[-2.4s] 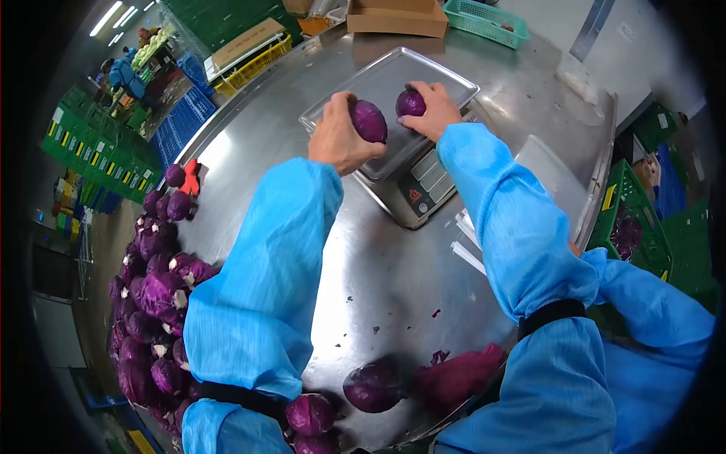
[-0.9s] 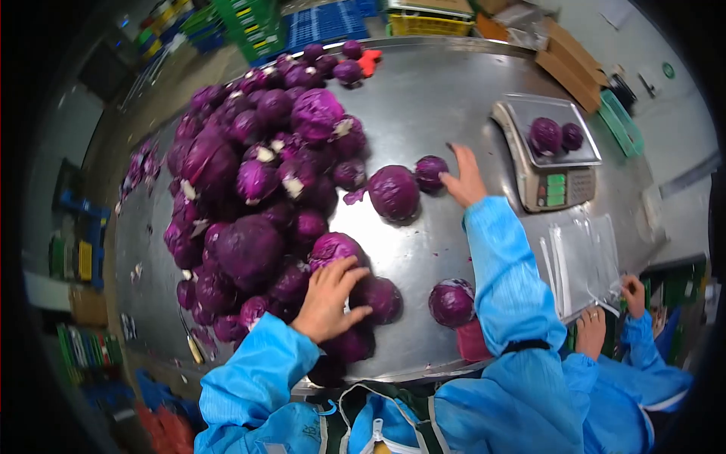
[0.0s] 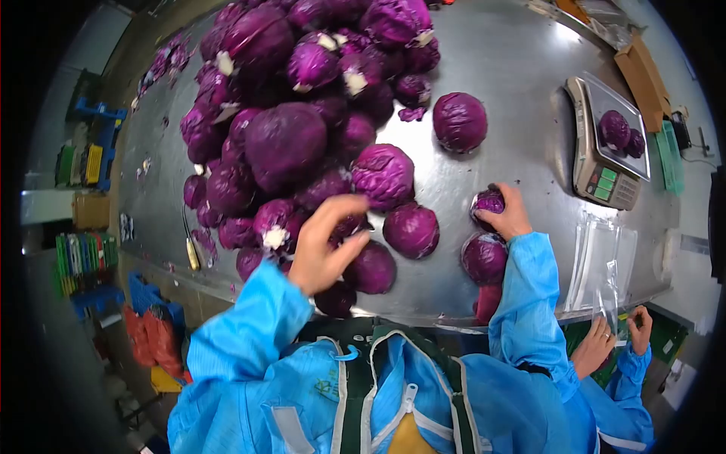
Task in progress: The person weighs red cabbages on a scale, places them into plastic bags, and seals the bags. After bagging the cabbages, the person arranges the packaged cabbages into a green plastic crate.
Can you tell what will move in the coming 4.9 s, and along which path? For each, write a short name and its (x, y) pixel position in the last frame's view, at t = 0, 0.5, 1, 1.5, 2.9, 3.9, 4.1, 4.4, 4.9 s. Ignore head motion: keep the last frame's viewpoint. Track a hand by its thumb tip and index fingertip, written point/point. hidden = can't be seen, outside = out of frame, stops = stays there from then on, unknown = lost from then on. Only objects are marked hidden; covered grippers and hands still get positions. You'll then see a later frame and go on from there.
small red cabbage: (489, 205) (467, 219) (436, 303) (331, 304) (557, 160) (634, 146) stops
red cabbage: hidden (289, 283) (285, 283) (289, 281) (519, 127) (621, 115) (625, 119) stops
smooth red cabbage: (371, 268) (374, 263) (400, 287) stops
clear plastic bag: hidden hidden hidden hidden hidden hidden (630, 246) (630, 246) (591, 238)
left hand: (366, 239)/(363, 209) (366, 307)/(349, 256) (282, 312)/(274, 289) (276, 307)/(279, 284) (523, 114)/(500, 104) (611, 117)/(601, 80) (579, 105)/(569, 90) (546, 122)/(541, 112) (583, 225)/(574, 211)
right hand: (479, 213)/(493, 186) (458, 219)/(477, 194) (450, 301)/(453, 277) (322, 305)/(339, 279) (575, 155)/(565, 153) (675, 219)/(679, 213) (699, 298)/(702, 292) unknown

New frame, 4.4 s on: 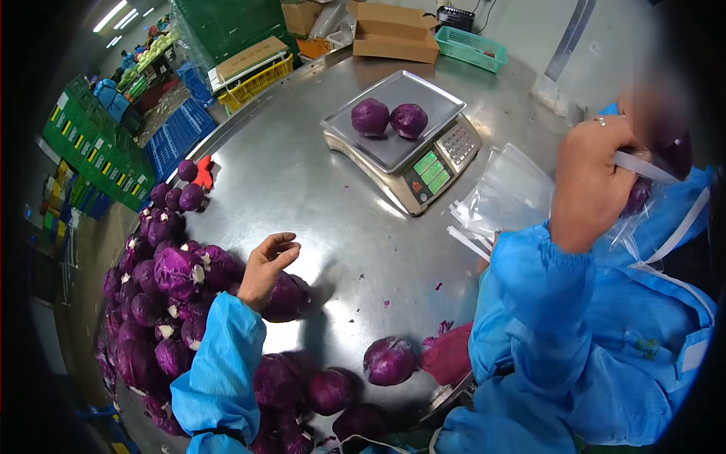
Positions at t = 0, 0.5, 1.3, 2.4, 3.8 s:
small red cabbage: (408, 120) (408, 120) (408, 120) (408, 120) (398, 134)
red cabbage: (370, 117) (370, 117) (370, 117) (370, 117) (351, 130)
clear plastic bag: (493, 204) (449, 249) (389, 315) (288, 328) (374, 111)
left hand: (296, 251)/(295, 238) (407, 280)/(402, 264) (334, 290)/(303, 258) (235, 284)/(261, 275) (328, 121)/(337, 116)
right hand: (655, 162)/(648, 146) (503, 252)/(503, 244) (440, 276)/(434, 284) (286, 309)/(279, 298) (416, 114)/(414, 113)

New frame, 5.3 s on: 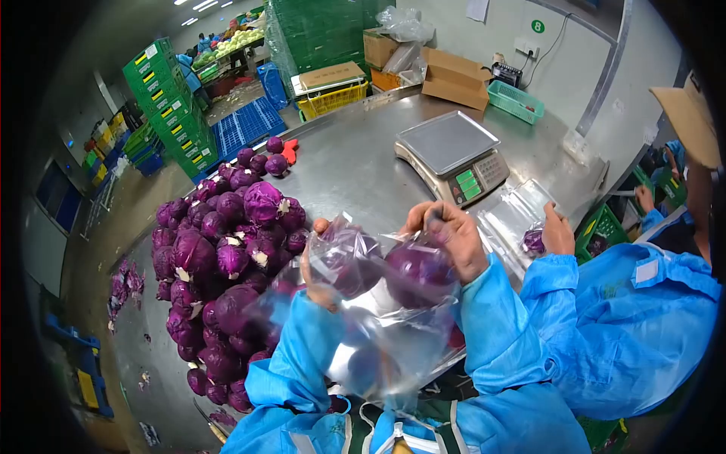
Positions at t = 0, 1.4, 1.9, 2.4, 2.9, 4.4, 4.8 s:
small red cabbage: (419, 274) (445, 243) (497, 250) (485, 246) stops
red cabbage: (346, 262) (432, 261) (472, 256) stops
clear plastic bag: (380, 297) (440, 255) (485, 248) (480, 246) stops
clear plastic bag: (410, 284) (410, 284) (410, 284) (408, 279) (327, 337) (329, 374) (321, 410)
left hand: (315, 229)/(327, 222) (458, 204)/(465, 199) (388, 270)/(384, 247) (375, 266)/(376, 253) (278, 352)/(274, 344) (298, 336)/(254, 331) (290, 375)/(262, 364)
right hand: (431, 221)/(424, 221) (459, 226)/(456, 214) (530, 224)/(537, 214) (418, 287)/(419, 282) (331, 315)/(297, 319) (379, 271)/(378, 259) (355, 276)/(359, 259)

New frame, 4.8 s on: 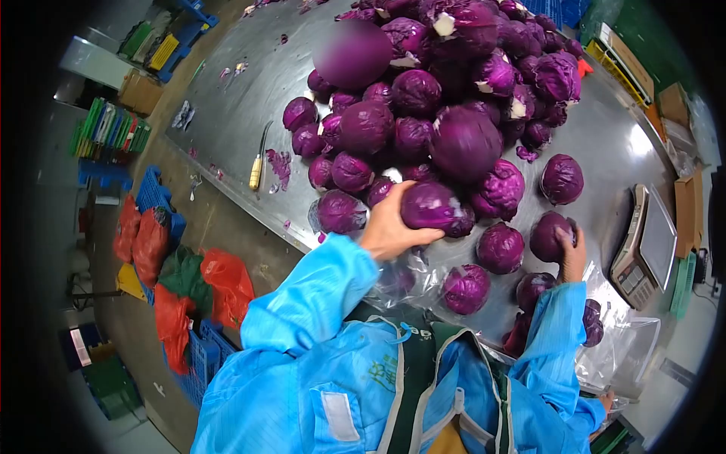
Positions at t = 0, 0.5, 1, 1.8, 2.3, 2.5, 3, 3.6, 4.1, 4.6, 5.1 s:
red cabbage with white stem: (430, 208) (285, 208) (296, 196) (669, 224) (663, 241) (660, 240) (660, 240) (660, 240) (652, 236) (661, 235) (607, 253)
small red cabbage: (352, 171) (352, 171) (350, 167) (667, 268) (666, 259) (665, 260) (665, 260) (665, 260) (670, 260) (667, 262) (632, 282)
red cabbage: (552, 236) (540, 245) stops
large red cabbage: (465, 143) (441, 202) stops
clear plastic bag: (399, 278) (307, 265) (314, 264) (623, 250) (639, 260) (650, 238) (638, 225) (652, 274) (662, 264) (669, 274) (649, 290)
left hand: (436, 232)/(415, 184) (264, 208)/(281, 204) (273, 194)/(292, 188) (670, 236)/(661, 208) (660, 252)/(665, 220) (674, 221)/(669, 212) (661, 203)/(664, 198) (663, 226)/(655, 225) (657, 218)/(653, 216) (672, 208)/(672, 212) (626, 207)/(627, 214)
right hand: (559, 230)/(568, 219) (457, 218)/(470, 192) (333, 176)/(373, 159) (672, 261)/(670, 269) (674, 256)/(675, 269) (683, 256)/(684, 253) (655, 227)/(653, 217) (677, 299)/(676, 299) (667, 344)/(669, 332) (664, 348)/(666, 345) (656, 281)/(649, 265)

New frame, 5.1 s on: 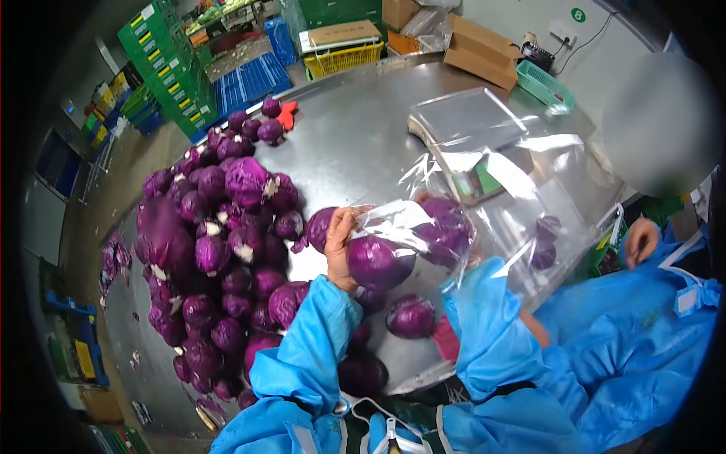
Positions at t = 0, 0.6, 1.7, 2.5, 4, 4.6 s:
red cabbage with white stem: (379, 261) (342, 430) (356, 418) (360, 410) (377, 415) (381, 424)
small red cabbage: (441, 230) (405, 399) (378, 373) (392, 374) (439, 368) (430, 346)
clear plastic bag: (459, 216) (403, 387) (379, 380) (402, 365) (405, 370) (436, 341)
left hand: (345, 216)/(356, 215) (316, 401)/(319, 400) (326, 396)/(328, 397) (340, 385)/(342, 387) (363, 412)/(370, 386) (364, 421)/(386, 398)
right hand: (438, 219)/(419, 215) (405, 380)/(395, 370) (403, 399)/(396, 387) (417, 369)/(418, 361) (456, 361)/(432, 355) (414, 365)/(451, 332)

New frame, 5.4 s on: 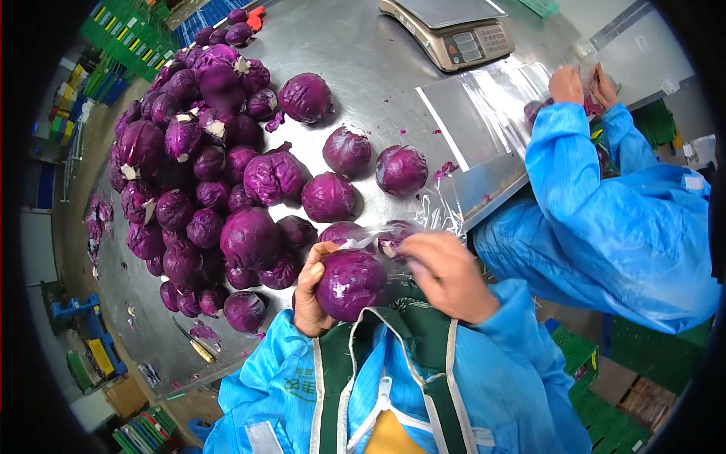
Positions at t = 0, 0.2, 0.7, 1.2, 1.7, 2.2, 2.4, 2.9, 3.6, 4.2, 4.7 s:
smooth red cabbage: (341, 236) (341, 236) (341, 236) (341, 236) (341, 236) (341, 236) (341, 236) (341, 236) (334, 246) (285, 286) (285, 286)
red cabbage with white stem: (351, 285) (352, 276) (378, 245) (399, 233) (437, 209) (461, 178) (461, 161) (522, 155) (506, 152) stops
small red cabbage: (397, 241) (401, 246) hidden hidden hidden hidden hidden (493, 158) hidden hidden hidden
clear plastic bag: (408, 233) (407, 234) (403, 234) (409, 225) (438, 201) (475, 164) (483, 146) (523, 147) (499, 139) stops
left hand: (315, 264)/(333, 248) (322, 257)/(333, 244) (372, 242)/(352, 218) (405, 222)/(380, 210) (428, 190)/(420, 189) (446, 116)/(445, 111) (477, 99)/(479, 93) (348, 217)/(344, 200) (359, 265)/(322, 226) (285, 304)/(252, 291) (279, 296)/(248, 273)
right hand: (424, 260)/(416, 241) (421, 259)/(412, 222) (430, 236)/(436, 227) (426, 234)/(428, 237) (461, 184)/(464, 190) (542, 135)/(534, 144) (515, 141)/(519, 121) (573, 106)/(570, 105) (475, 100)/(475, 90) (253, 265)/(255, 210) (252, 227)/(269, 203)

